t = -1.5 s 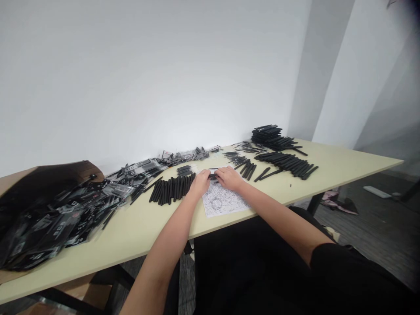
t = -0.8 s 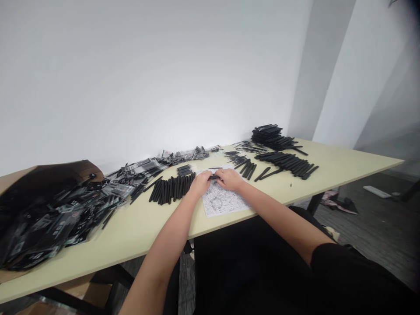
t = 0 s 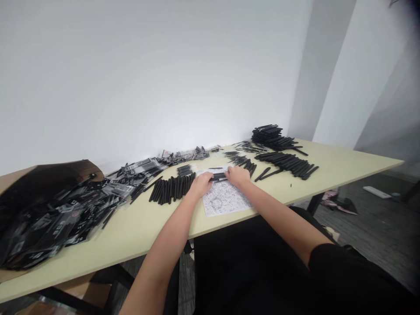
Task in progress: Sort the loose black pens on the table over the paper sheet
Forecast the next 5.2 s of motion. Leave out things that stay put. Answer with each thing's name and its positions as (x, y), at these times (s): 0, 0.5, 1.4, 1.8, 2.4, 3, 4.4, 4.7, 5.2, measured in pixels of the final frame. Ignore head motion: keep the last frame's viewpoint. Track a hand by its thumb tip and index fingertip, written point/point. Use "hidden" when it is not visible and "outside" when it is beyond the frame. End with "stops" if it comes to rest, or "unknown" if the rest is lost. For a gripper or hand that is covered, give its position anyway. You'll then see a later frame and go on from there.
right hand: (227, 171)/(229, 173) (230, 173)/(231, 174) (227, 169)/(228, 171) (216, 175)/(216, 175) (217, 175)/(216, 175) (216, 177)/(217, 178) (216, 178)/(211, 172) (215, 180)/(213, 175) (215, 179)/(218, 180)

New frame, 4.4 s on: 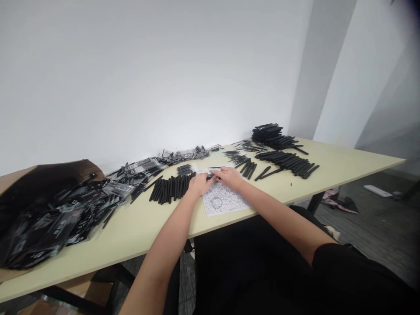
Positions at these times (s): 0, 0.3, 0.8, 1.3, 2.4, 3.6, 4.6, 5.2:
right hand: (216, 177)/(211, 171) (215, 179)/(213, 174) (215, 178)/(218, 180) (216, 177)/(221, 175) (219, 171)/(229, 174) (219, 176)/(215, 175) (215, 177)/(211, 177) (216, 177)/(212, 177)

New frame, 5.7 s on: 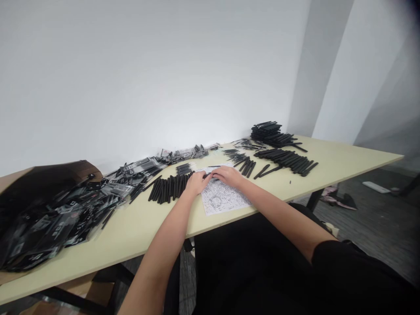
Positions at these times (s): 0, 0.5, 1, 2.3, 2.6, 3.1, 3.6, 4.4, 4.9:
left hand: (212, 175)/(207, 180) (212, 176)/(208, 180) (212, 176)/(208, 180) (212, 175)/(213, 174) stops

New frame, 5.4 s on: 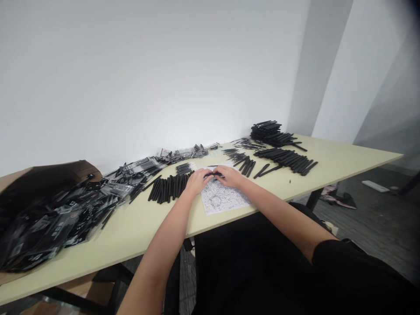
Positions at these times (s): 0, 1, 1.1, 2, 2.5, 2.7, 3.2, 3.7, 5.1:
right hand: (216, 177)/(212, 173) (215, 175)/(209, 174) (215, 175)/(209, 173) (222, 164)/(219, 162) (221, 164)/(219, 164) (221, 165)/(221, 168) (221, 164)/(220, 165) (220, 164)/(226, 172) (218, 167)/(224, 173)

